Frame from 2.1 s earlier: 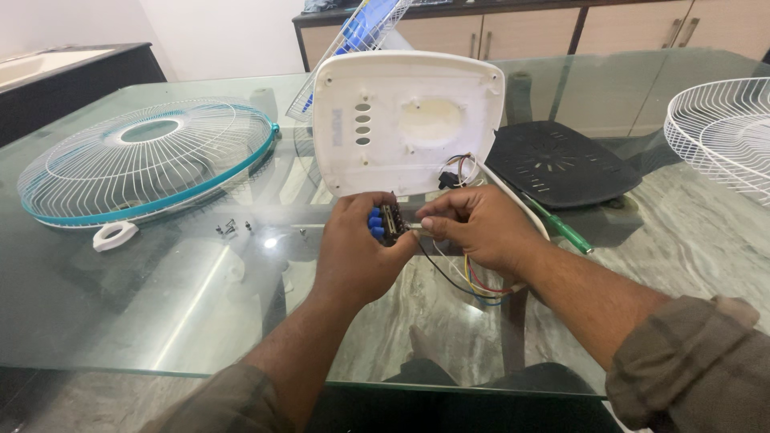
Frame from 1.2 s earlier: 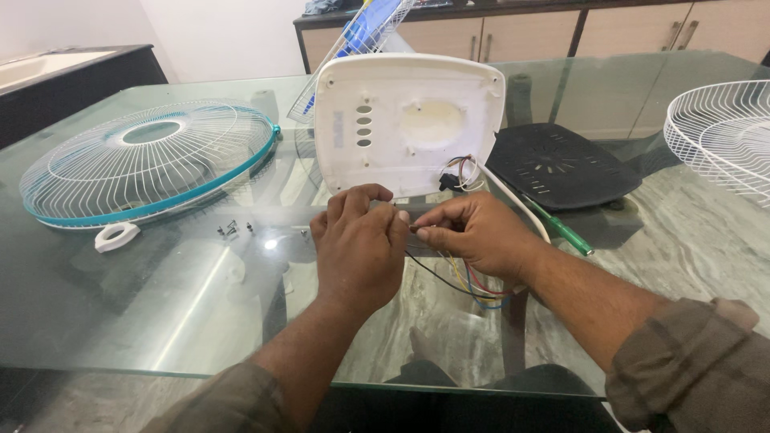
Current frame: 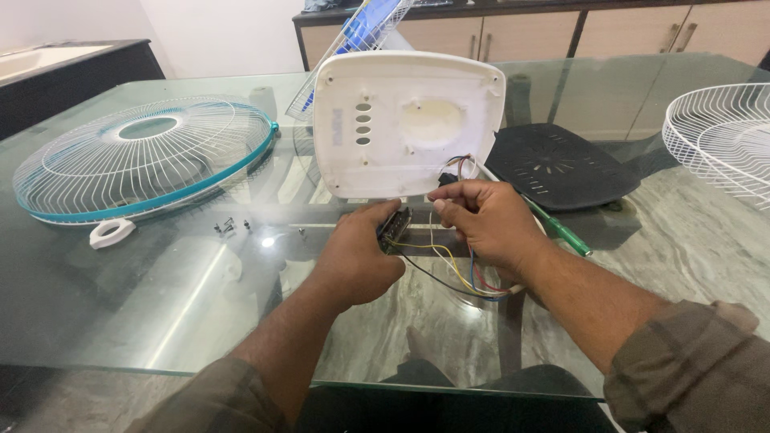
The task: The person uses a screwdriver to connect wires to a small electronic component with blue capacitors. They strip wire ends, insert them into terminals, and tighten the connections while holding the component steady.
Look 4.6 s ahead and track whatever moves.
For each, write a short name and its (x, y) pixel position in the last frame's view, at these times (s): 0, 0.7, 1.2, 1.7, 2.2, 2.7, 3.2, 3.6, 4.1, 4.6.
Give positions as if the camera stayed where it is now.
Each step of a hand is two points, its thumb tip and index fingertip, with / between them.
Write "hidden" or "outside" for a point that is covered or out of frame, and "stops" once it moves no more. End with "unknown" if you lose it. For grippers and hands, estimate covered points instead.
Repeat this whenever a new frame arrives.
switch block with blue buttons: (393, 226) (391, 220) (388, 223) (384, 225) (381, 230) (385, 231) (380, 234) (379, 229) (384, 230) hidden
bundle of colored wires: (461, 268) (464, 269) (463, 271) (462, 271) (463, 271) (462, 273) (466, 286) (460, 275) stops
left hand: (390, 261)/(393, 200) (421, 253)/(382, 193) (418, 251)/(381, 192) (412, 250)/(381, 202) (409, 226)/(408, 216) (408, 224)/(406, 222) (393, 215)/(391, 232) (404, 226)/(402, 211) (403, 226)/(398, 224) (402, 216)/(396, 239)
right hand: (437, 209)/(427, 205) (432, 220)/(424, 218) (428, 223)/(422, 223) (432, 218)/(425, 218) (427, 224)/(419, 224) (428, 234)/(426, 231) (414, 245)/(418, 237) (419, 231)/(415, 231) (419, 232)/(419, 231) (422, 236)/(422, 229)

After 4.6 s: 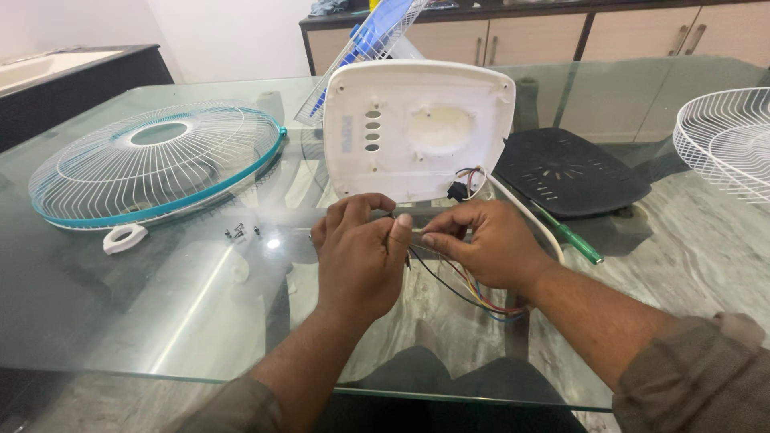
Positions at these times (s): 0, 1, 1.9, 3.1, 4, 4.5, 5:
left hand: (407, 224)/(401, 247) (403, 232)/(398, 240) (410, 260)/(364, 206) (432, 258)/(379, 204) (435, 258)/(386, 201) stops
right hand: (427, 244)/(427, 237) (423, 253)/(422, 247) (432, 231)/(428, 224) stops

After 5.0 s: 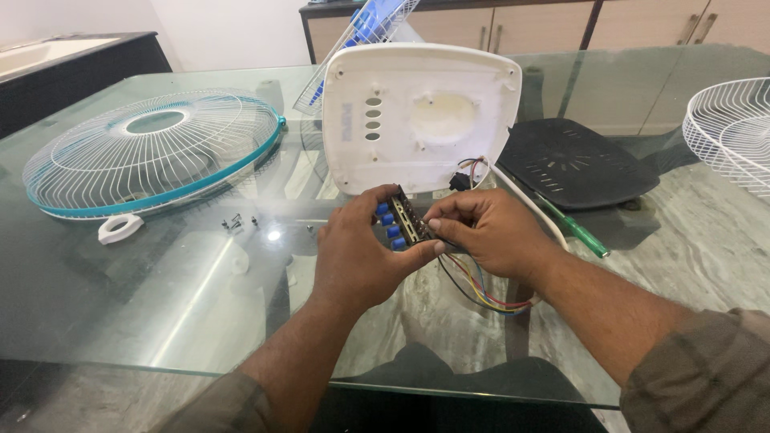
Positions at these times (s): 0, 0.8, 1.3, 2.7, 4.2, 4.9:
left hand: (442, 253)/(389, 193) (440, 257)/(394, 200) (437, 252)/(398, 237) (428, 249)/(408, 220) (434, 254)/(396, 213) (435, 265)/(398, 210)
right hand: (433, 225)/(426, 225) (434, 233)/(424, 224) (431, 238)/(430, 234) (431, 234)/(426, 230) (427, 234)/(422, 228) (433, 239)/(434, 243)

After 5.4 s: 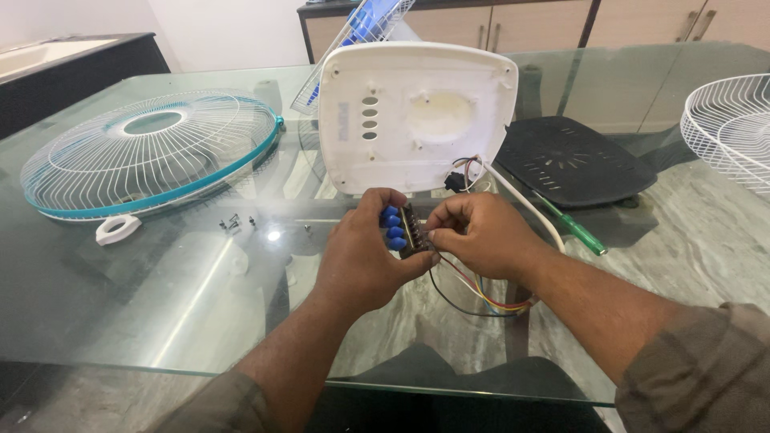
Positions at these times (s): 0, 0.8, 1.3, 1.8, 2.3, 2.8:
left hand: (433, 264)/(395, 206) (417, 254)/(390, 200) (422, 249)/(395, 191) (436, 258)/(406, 191) (442, 259)/(408, 191) (421, 253)/(391, 197)
right hand: (434, 237)/(433, 237) (454, 217)/(453, 208) (432, 239)/(427, 225) (435, 236)/(430, 233) (439, 253)/(437, 226) (451, 199)/(472, 204)

